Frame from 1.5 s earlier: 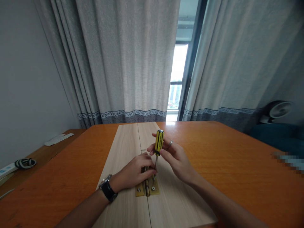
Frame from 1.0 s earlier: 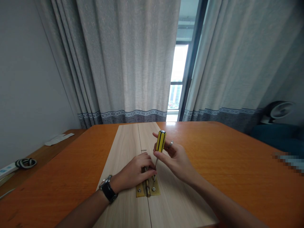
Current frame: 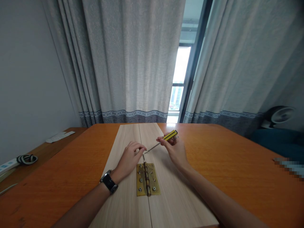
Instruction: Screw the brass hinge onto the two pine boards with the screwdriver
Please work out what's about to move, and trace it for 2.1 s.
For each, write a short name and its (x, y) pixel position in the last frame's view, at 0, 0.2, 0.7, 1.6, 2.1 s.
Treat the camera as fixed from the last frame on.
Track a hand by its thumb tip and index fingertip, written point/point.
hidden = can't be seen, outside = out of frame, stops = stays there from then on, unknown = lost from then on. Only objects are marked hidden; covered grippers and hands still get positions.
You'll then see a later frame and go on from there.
yellow and black screwdriver: (165, 139) (166, 139) (169, 137) (162, 158) (157, 166)
left hand: (144, 148)/(147, 152) (143, 151)/(147, 152) (144, 153)/(144, 157) (144, 157)/(142, 159) (144, 156)/(142, 162)
right hand: (160, 138)/(164, 136) (160, 138)/(165, 137) (165, 134)/(169, 134) (153, 165)/(155, 157) (153, 174)/(148, 173)

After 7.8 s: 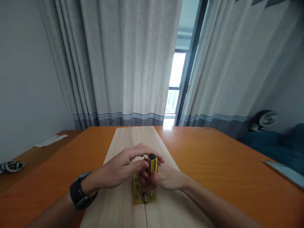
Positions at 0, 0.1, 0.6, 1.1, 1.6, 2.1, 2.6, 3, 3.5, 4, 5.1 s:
yellow and black screwdriver: (152, 170) (155, 168) (155, 167) (157, 171) (152, 171) (156, 176) (157, 171) (155, 175) (154, 172) (152, 168) (151, 168)
left hand: (154, 165)/(165, 161) (156, 162)/(170, 159) (160, 164)/(157, 160) (165, 167)/(162, 162) (154, 165)/(162, 166) (153, 170)/(163, 172) (164, 179)/(161, 165) (157, 172)/(160, 165) (152, 165)/(162, 165) (156, 165)/(158, 154) (159, 167)/(151, 155)
right hand: (152, 181)/(149, 182) (148, 180)/(150, 184) (153, 180)/(148, 177) (167, 177)/(151, 181) (158, 167)/(145, 177) (156, 168)/(149, 186) (159, 184)/(154, 186) (162, 171)/(150, 178) (160, 170)/(147, 180) (157, 167)/(148, 174) (157, 179)/(150, 164)

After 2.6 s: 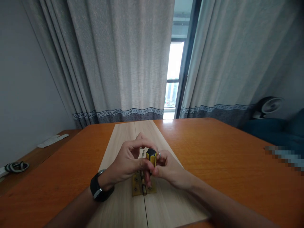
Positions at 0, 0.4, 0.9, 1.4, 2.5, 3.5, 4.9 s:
yellow and black screwdriver: (151, 162) (149, 167) (149, 164) (147, 160) (146, 160) (147, 163) (144, 158)
left hand: (157, 169)/(155, 156) (150, 163)/(154, 156) (145, 156)/(156, 157) (149, 157)/(152, 145) (152, 159)/(146, 147) (149, 158)/(149, 152) (149, 159)/(148, 156)
right hand: (153, 175)/(149, 177) (157, 162)/(146, 170) (154, 161)/(142, 172) (151, 159)/(143, 166) (151, 170)/(146, 156) (154, 165)/(142, 167) (146, 172)/(142, 159)

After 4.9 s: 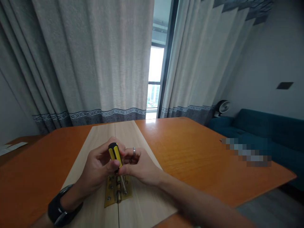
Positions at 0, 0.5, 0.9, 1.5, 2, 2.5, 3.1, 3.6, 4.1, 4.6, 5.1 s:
yellow and black screwdriver: (117, 162) (118, 160) (122, 162) (123, 161) (123, 160) (120, 161) (120, 161) (122, 164) (121, 164) (121, 165) (121, 162)
left hand: (120, 163)/(122, 159) (123, 166)/(121, 158) (121, 157)/(129, 159) (118, 153)/(130, 154) (116, 156)/(132, 154) (115, 159)/(126, 153) (119, 171)/(124, 158) (121, 169)/(125, 163) (119, 167)/(125, 161) (116, 168)/(123, 162) (120, 161)/(127, 157)
right hand: (118, 177)/(117, 164) (117, 176)/(118, 171) (125, 172)/(127, 168) (127, 165)/(127, 172) (123, 173)/(131, 172) (120, 173)/(126, 168) (121, 173)/(119, 174) (122, 180)/(121, 170) (124, 182)/(121, 167) (124, 176)/(115, 171) (127, 162)/(123, 171)

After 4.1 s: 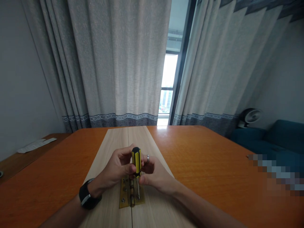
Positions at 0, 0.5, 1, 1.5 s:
yellow and black screwdriver: (137, 168) (137, 169) (136, 167) (138, 161)
left hand: (137, 171)/(140, 165) (134, 171)/(138, 167) (136, 165)/(142, 162) (139, 159)/(146, 155)
right hand: (139, 186)/(136, 171) (140, 180)/(130, 175) (141, 167)/(137, 176) (139, 167)/(132, 175)

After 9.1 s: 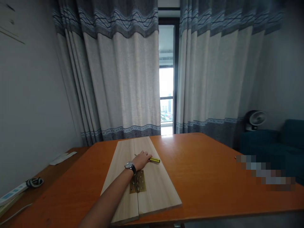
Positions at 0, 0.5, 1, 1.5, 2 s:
yellow and black screwdriver: (152, 160) (153, 160) (151, 162) (151, 160) (158, 150)
left hand: (151, 161)/(151, 161) (151, 162)/(152, 162) (150, 162)/(150, 162) (142, 161)/(144, 158) (138, 159)/(139, 161)

